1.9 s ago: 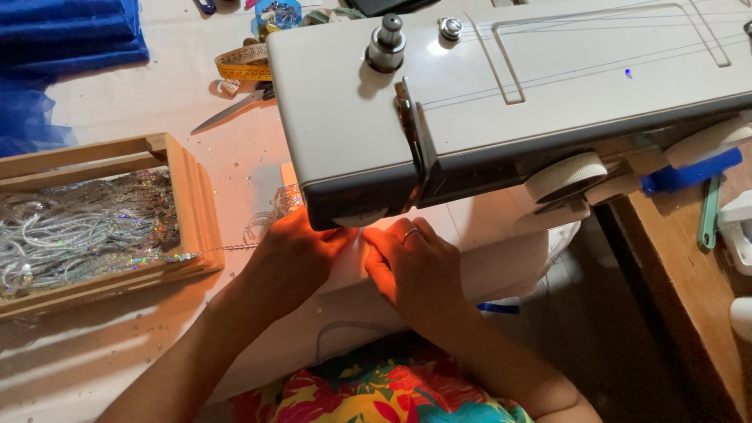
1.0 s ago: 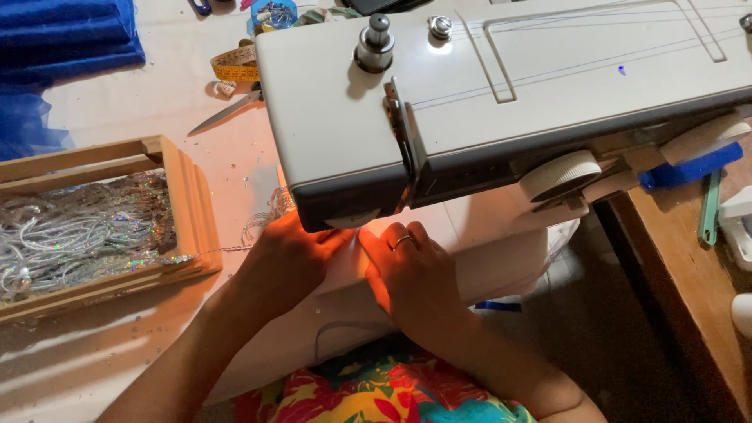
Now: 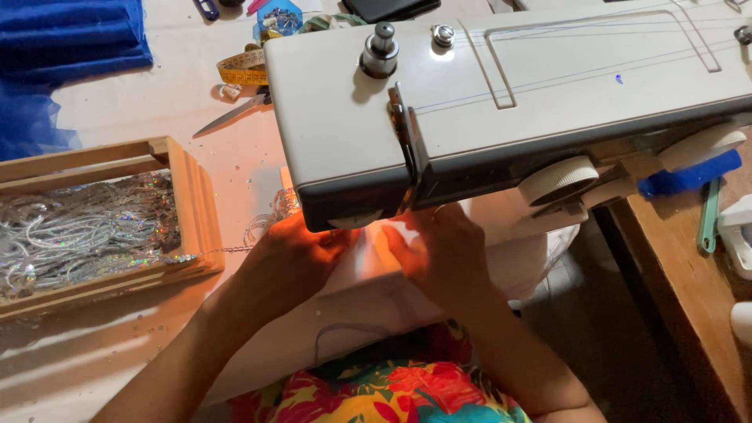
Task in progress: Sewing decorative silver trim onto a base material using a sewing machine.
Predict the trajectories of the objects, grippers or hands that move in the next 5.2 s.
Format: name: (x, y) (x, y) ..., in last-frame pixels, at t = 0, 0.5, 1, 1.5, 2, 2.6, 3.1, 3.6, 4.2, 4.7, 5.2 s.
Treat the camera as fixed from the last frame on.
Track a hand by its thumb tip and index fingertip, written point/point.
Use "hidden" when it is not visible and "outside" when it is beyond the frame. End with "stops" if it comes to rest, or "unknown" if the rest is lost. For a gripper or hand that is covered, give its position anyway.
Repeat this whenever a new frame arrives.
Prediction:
left hand: (342, 235)/(338, 243) (372, 273)/(354, 227) (374, 283)/(356, 227) (369, 281)/(350, 231) (369, 283)/(347, 235) stops
right hand: (386, 229)/(405, 220) (409, 204)/(407, 189) (413, 196)/(412, 194) (414, 208)/(418, 219) (389, 207)/(410, 224) (399, 218)/(417, 228) (402, 216)/(431, 224) (402, 219)/(399, 221) (407, 221)/(398, 225) stops

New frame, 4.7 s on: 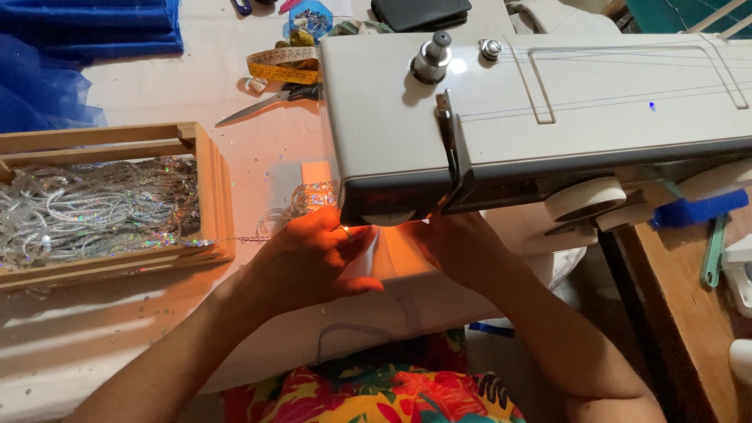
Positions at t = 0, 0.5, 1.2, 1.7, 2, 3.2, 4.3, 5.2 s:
left hand: (379, 286)/(361, 233) (380, 285)/(361, 233) (379, 284)/(362, 234) (380, 284)/(358, 235) (381, 284)/(358, 234) (375, 272)/(359, 234) (376, 265)/(355, 225) (377, 264)/(351, 231)
right hand: (421, 224)/(423, 233) (425, 224)/(419, 231) (425, 224)/(418, 229) (423, 228)/(410, 231) (414, 227)/(396, 222) (415, 279)/(411, 263) (408, 258)/(405, 239) (409, 247)/(406, 228)

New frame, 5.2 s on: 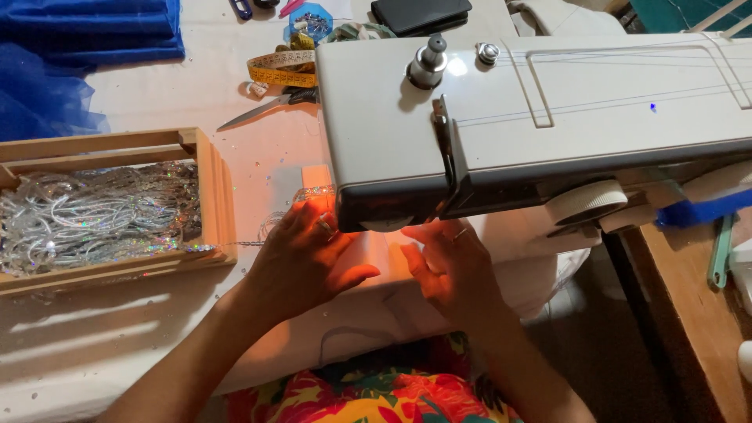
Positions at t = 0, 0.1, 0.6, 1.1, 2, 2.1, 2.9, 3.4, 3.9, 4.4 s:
left hand: (377, 268)/(350, 235) (378, 274)/(355, 233) (388, 290)/(359, 244) (389, 292)/(361, 244) (386, 295)/(365, 243) (386, 296)/(364, 242) (388, 295)/(364, 242) (384, 291)/(367, 235) stops
right hand: (409, 251)/(406, 232) (412, 237)/(429, 247) (413, 232)/(438, 242) (408, 228)/(420, 221) (413, 234)/(410, 227) (417, 237)/(414, 236) (421, 247)/(417, 245) (403, 231)/(410, 245) (407, 229)/(405, 232) (416, 221)/(431, 227)

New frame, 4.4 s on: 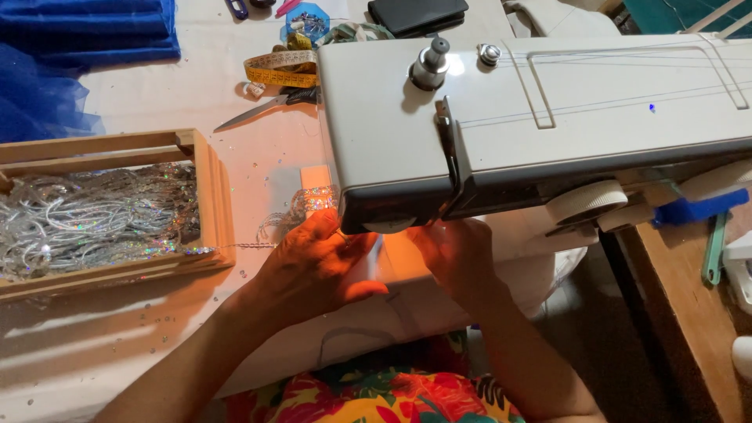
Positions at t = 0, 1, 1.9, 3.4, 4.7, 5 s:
right hand: (416, 221)/(431, 227) (412, 220)/(412, 227) (408, 228)/(414, 241) (426, 230)/(425, 252) (425, 226)/(419, 242) (426, 226)/(424, 248)

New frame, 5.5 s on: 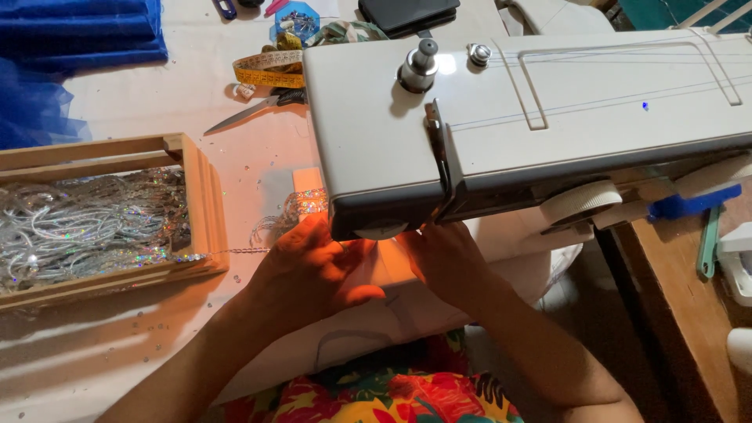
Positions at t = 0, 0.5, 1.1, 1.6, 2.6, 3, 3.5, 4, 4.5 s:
silver sequin trim fringe: (303, 206) (304, 206) (303, 206) (303, 206) (303, 207) (303, 205) (306, 203) (314, 222) (314, 222)
left hand: (386, 294)/(361, 248) (384, 293)/(362, 246) (384, 294)/(362, 247) (382, 295)/(363, 247) (383, 296)/(363, 248) (384, 293)/(365, 244) (384, 291)/(364, 242) (350, 298)/(318, 255) (244, 266)/(246, 264)
right hand: (422, 228)/(416, 246) (419, 231)/(421, 254) (418, 232)/(418, 251) (400, 237)/(407, 252) (400, 235)/(413, 256) (409, 235)/(411, 248) (401, 234)/(401, 234) (425, 274)/(420, 262) (400, 304)/(400, 291)

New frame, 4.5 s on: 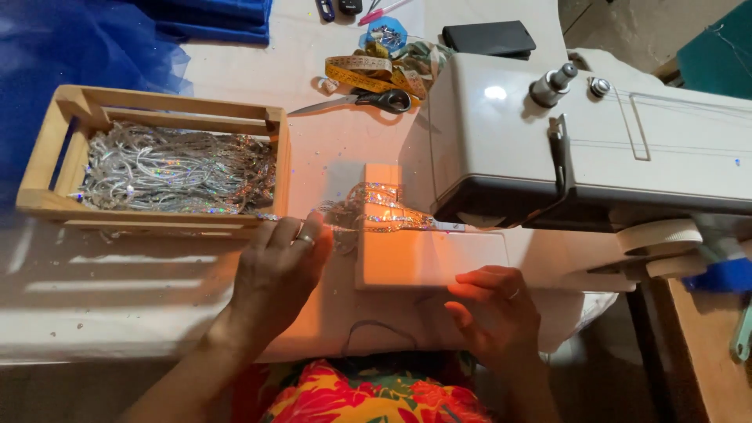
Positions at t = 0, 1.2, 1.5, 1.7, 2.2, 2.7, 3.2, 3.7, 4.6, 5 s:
silver sequin strand: hidden hidden hidden hidden (242, 164) (119, 131) (143, 104) (236, 307) (332, 310) (311, 283)
left hand: (318, 235)/(321, 233) (179, 169)/(211, 163) (222, 156)/(224, 154) (230, 169)/(246, 167) (239, 165)/(244, 165) (102, 100)/(98, 103) (100, 33)/(96, 33) (243, 305)/(245, 288) (335, 303)/(333, 306) (319, 278)/(315, 288)
right hand: (451, 302)/(453, 290) (453, 297)/(453, 290) (451, 299)/(454, 291) (451, 298)/(453, 292) (453, 301)/(454, 294) (443, 331)/(447, 310) (346, 358)/(334, 316) (339, 354)/(329, 320) (350, 342)/(360, 315) (331, 337)/(320, 326)

